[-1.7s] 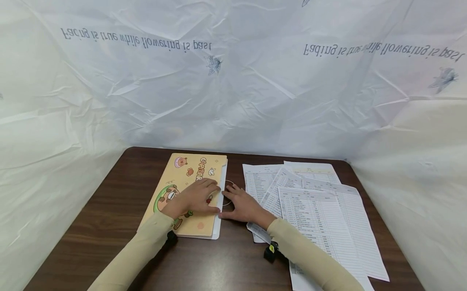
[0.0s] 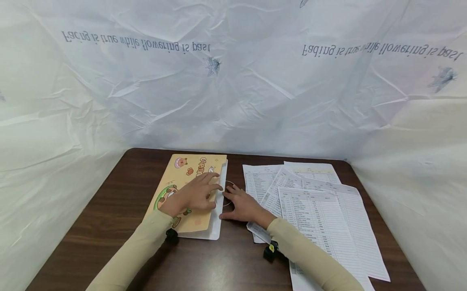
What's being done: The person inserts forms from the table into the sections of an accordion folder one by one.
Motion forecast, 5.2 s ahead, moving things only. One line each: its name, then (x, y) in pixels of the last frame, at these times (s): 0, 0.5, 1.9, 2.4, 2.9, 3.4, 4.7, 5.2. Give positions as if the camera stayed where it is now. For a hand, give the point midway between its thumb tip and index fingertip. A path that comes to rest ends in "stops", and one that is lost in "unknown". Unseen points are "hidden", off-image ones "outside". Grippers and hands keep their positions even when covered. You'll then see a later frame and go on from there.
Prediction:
left hand: (219, 198) (217, 194) (203, 179) (198, 174) (192, 174) (186, 171) (180, 169) (178, 168)

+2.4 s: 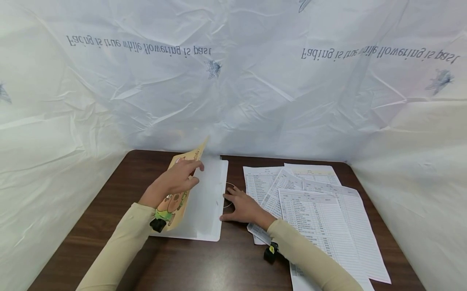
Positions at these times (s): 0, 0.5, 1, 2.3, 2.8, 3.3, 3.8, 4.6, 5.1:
left hand: (198, 175) (193, 176) (187, 172) (181, 170) stops

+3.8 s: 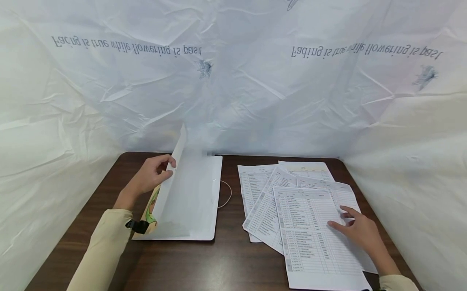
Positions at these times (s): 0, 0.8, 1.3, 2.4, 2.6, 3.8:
white printed form: (312, 233) (314, 232) (313, 231) (304, 208) (297, 202) (251, 172)
right hand: (340, 217) (343, 221) (344, 219) (336, 199) (330, 193) (286, 165)

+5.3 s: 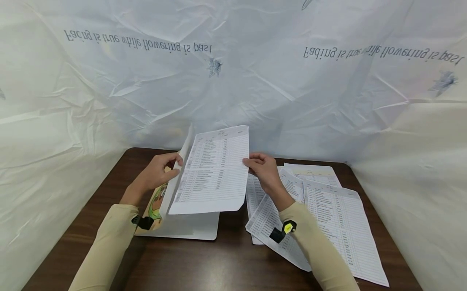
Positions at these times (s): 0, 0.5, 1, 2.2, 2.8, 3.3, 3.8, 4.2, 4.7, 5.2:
white printed form: (214, 170) (209, 173) (204, 174) (194, 177) (190, 179) (187, 179) (187, 180) stops
right hand: (247, 159) (242, 161) (235, 159) (217, 162) (210, 165) (202, 168) (201, 172) (198, 171) (193, 175) (194, 172)

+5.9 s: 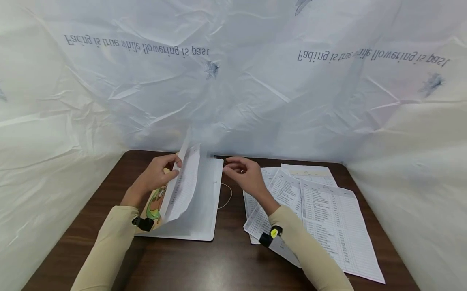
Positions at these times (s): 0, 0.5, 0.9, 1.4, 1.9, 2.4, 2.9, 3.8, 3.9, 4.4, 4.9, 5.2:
white printed form: (334, 226) (334, 226) (334, 226) (334, 226) (334, 226) (334, 226) (334, 226) (337, 225) (337, 225) (336, 223) (337, 221) (336, 216)
right hand: (227, 166) (268, 171) (298, 179) (331, 191) (351, 206) (362, 217) (369, 224) (369, 227) (370, 227) (369, 228) (370, 224) (369, 218)

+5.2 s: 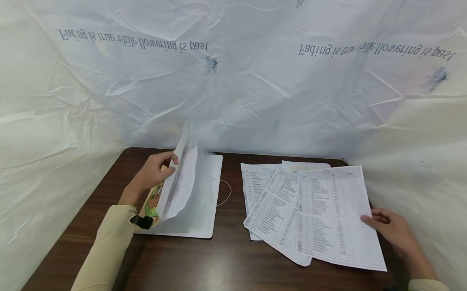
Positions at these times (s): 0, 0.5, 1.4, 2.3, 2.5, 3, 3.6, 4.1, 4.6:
white printed form: (336, 214) (328, 203) (299, 181) (263, 174) (257, 173) (242, 171) (231, 172) (227, 173) (222, 175)
right hand: (370, 215) (361, 206) (330, 184) (293, 177) (287, 176) (271, 174) (261, 174) (257, 173) (251, 174)

